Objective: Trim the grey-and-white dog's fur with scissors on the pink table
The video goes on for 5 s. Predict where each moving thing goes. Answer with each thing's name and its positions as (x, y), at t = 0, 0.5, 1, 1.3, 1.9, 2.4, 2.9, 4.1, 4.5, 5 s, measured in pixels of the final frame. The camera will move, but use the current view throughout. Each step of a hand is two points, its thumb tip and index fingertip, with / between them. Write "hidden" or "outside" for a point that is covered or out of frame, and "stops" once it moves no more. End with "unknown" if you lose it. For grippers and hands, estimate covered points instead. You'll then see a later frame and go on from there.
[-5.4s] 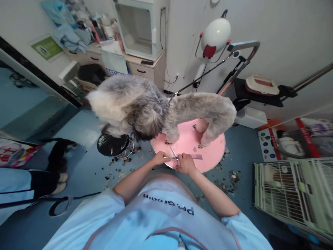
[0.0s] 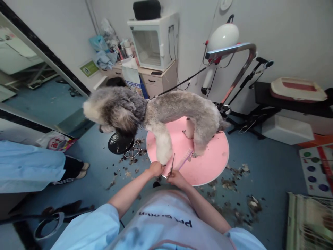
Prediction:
metal grooming scissors: (172, 167) (168, 165) (174, 163) (173, 160) (175, 157) (175, 155) stops
right hand: (166, 178)/(169, 176) (165, 176)/(166, 171) (168, 172)/(169, 167) (168, 170)/(169, 166) (173, 169)/(172, 163) (176, 165)/(175, 161) (174, 164)/(174, 159) (174, 167)/(174, 162) (176, 166)/(174, 160) (177, 163)/(175, 157)

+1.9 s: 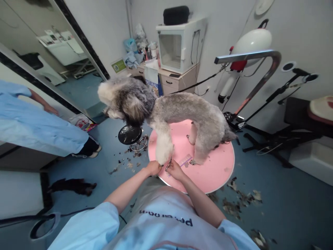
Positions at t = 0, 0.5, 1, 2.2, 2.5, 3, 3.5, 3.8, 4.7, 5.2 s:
metal grooming scissors: (171, 158) (171, 156) (171, 154) (171, 156) (171, 156) (172, 154) (174, 154) (174, 153) (172, 164) (170, 167)
right hand: (165, 169)/(166, 163) (169, 166)/(170, 162) (168, 164)/(169, 159) (167, 167)/(168, 162) (169, 167)/(169, 161) (170, 163)/(170, 157) (171, 162)/(170, 156) (171, 163)/(171, 157) (167, 171)/(169, 164) (166, 176)/(167, 169)

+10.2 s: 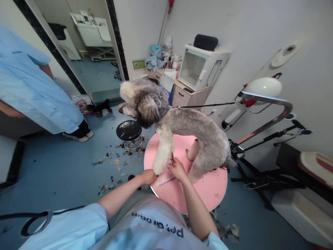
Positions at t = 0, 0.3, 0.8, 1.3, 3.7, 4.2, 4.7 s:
metal grooming scissors: (172, 159) (172, 160) (171, 163) (154, 171) (166, 175) (142, 172) (98, 167)
purple grooming comb: (169, 181) (169, 181) (169, 181) (169, 181) (169, 181) (161, 175) (146, 166)
grey-and-white dog: (175, 123) (176, 123) (177, 124) (177, 124) hidden hidden (174, 135)
left hand: (155, 177)/(156, 178) (154, 176)/(155, 176) (155, 169)/(155, 164) (145, 171)/(140, 173) unknown
right hand: (170, 166)/(170, 163) (169, 167)/(169, 164) (165, 174)/(169, 168) (154, 184)/(157, 176) (160, 173)/(159, 178) unknown

